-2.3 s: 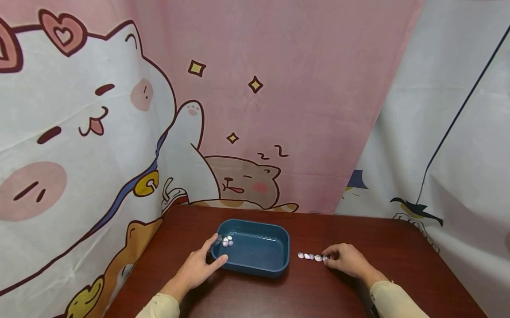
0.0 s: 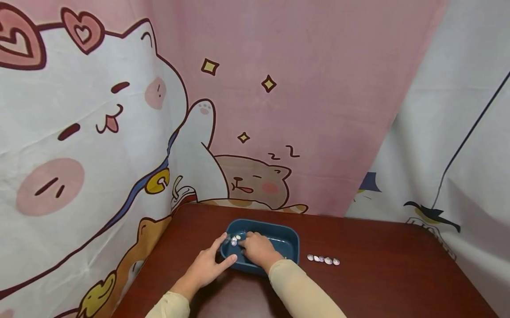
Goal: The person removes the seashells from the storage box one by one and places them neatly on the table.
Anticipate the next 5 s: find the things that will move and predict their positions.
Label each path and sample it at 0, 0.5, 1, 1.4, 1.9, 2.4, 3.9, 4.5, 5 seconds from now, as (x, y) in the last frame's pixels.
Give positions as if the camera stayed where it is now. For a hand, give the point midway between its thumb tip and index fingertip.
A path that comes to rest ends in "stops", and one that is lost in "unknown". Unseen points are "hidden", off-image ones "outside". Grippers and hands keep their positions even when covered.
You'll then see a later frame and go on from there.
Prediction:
right hand: (246, 249) (263, 255) (266, 253) (269, 255) (308, 234) (355, 264) (348, 265) stops

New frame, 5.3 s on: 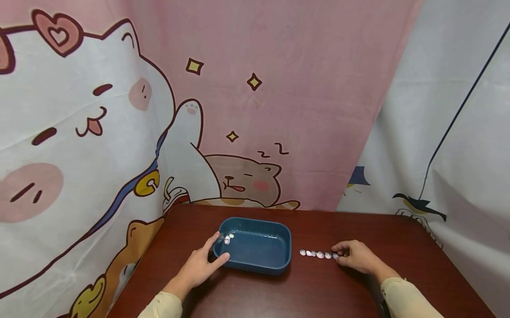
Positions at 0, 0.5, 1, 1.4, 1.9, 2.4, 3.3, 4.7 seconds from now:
right hand: (341, 258) (341, 258) (340, 259) (340, 259) (304, 224) (231, 243) (259, 250) (357, 247)

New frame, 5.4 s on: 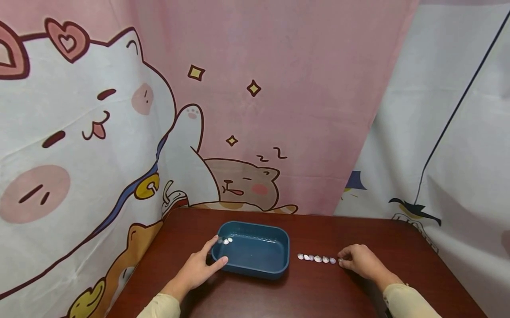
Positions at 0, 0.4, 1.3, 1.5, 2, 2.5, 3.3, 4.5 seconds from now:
right hand: (345, 262) (344, 262) (343, 263) (343, 263) (341, 252) (256, 234) (231, 248) (260, 257)

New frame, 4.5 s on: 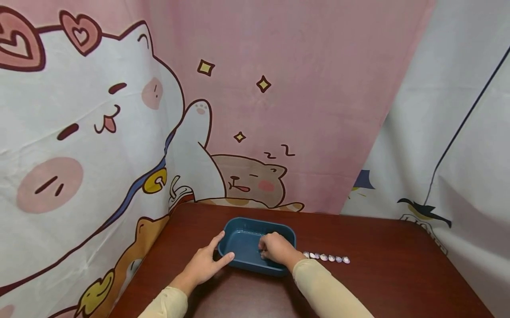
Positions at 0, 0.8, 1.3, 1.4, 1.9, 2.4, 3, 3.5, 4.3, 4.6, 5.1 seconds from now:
right hand: (266, 254) (267, 256) (305, 231) (326, 232) (362, 260) (357, 263) (358, 262) (359, 262) (357, 262) (357, 262) (355, 258)

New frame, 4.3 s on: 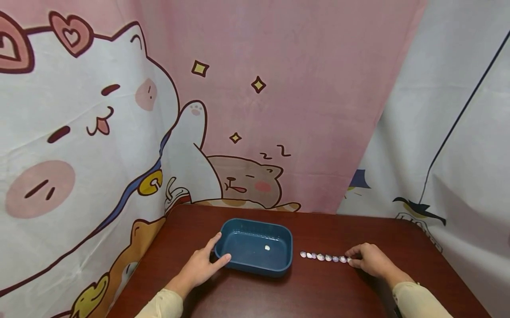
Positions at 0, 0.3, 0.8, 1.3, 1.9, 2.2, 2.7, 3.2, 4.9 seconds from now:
right hand: (353, 261) (354, 261) (352, 258) (297, 232) (269, 249) (269, 250) (270, 248) (269, 246) (377, 262)

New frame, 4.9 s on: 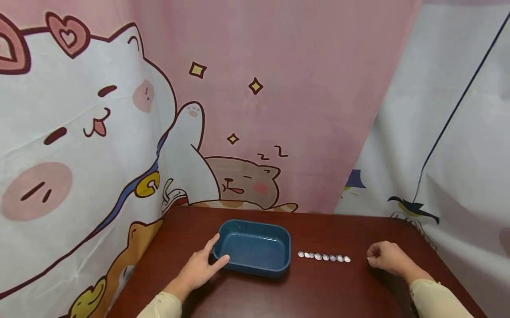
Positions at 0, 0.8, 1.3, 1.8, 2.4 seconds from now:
right hand: (374, 261) (359, 261) stops

